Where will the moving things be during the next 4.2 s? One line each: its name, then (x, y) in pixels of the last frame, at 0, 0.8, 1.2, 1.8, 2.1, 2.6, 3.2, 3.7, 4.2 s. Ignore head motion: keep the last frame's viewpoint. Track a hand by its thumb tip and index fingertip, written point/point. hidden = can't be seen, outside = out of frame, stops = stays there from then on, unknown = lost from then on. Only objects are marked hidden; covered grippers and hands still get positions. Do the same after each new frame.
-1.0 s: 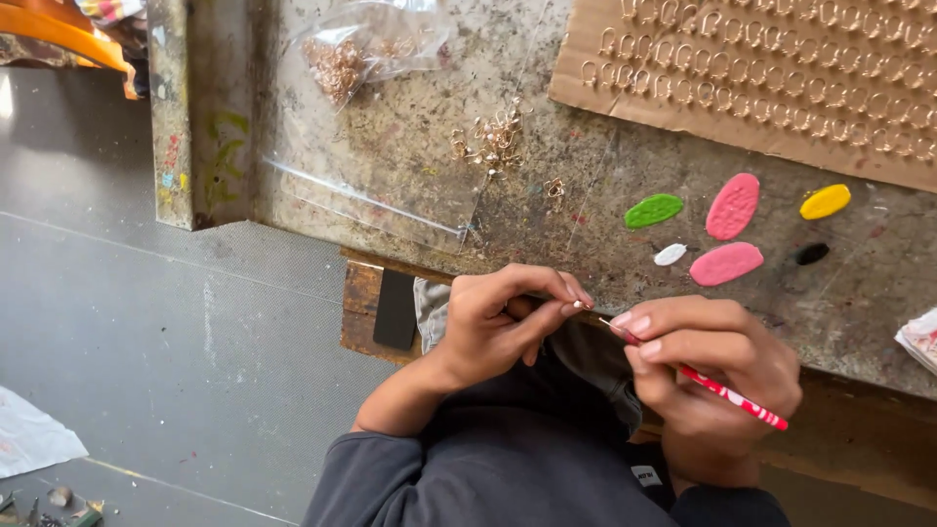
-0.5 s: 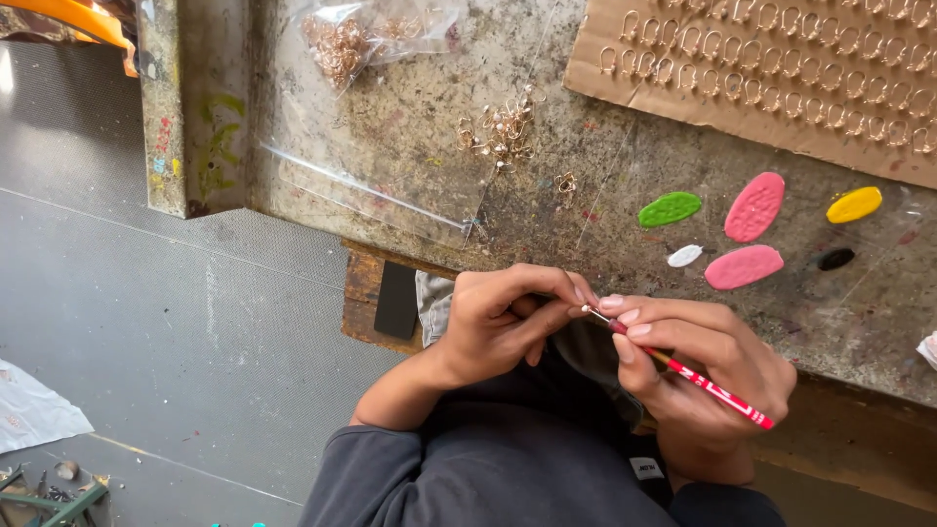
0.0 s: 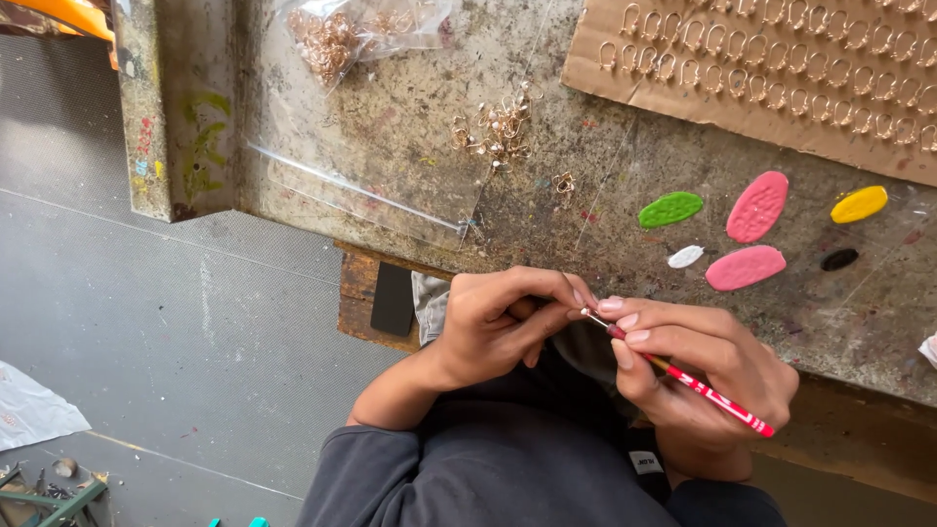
right hand: (616, 330)/(633, 339) (618, 324)/(633, 336) (620, 325)/(634, 335) (622, 326)/(633, 334) (622, 328)/(632, 336) (620, 331)/(632, 340) (622, 332)/(633, 339) (623, 331)/(633, 339) (638, 332)/(636, 329)

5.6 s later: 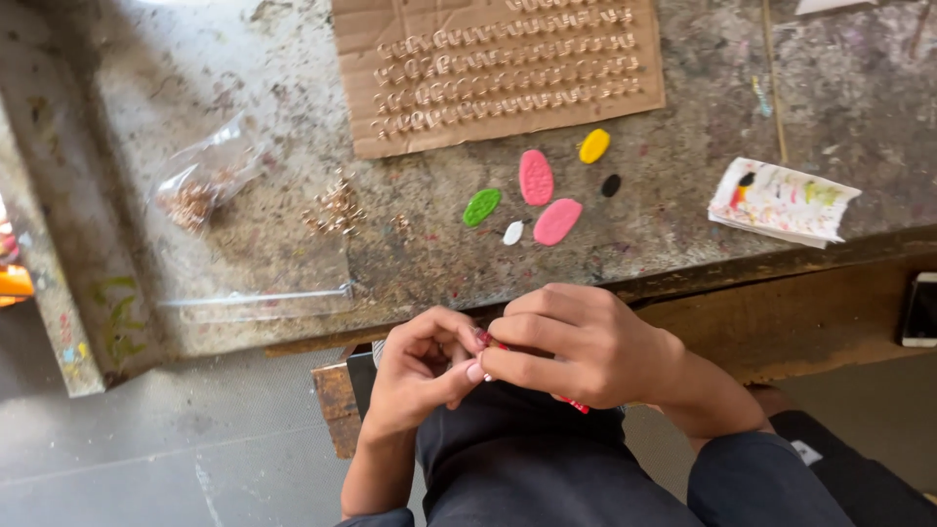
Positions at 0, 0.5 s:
thin red and white paintbrush: (527, 366) (840, 289)
small gold earring with white bead: (486, 376) (473, 333)
left hand: (486, 368)/(479, 343) (463, 327)/(461, 335)
right hand: (502, 367)/(484, 356) (816, 264)/(836, 263)

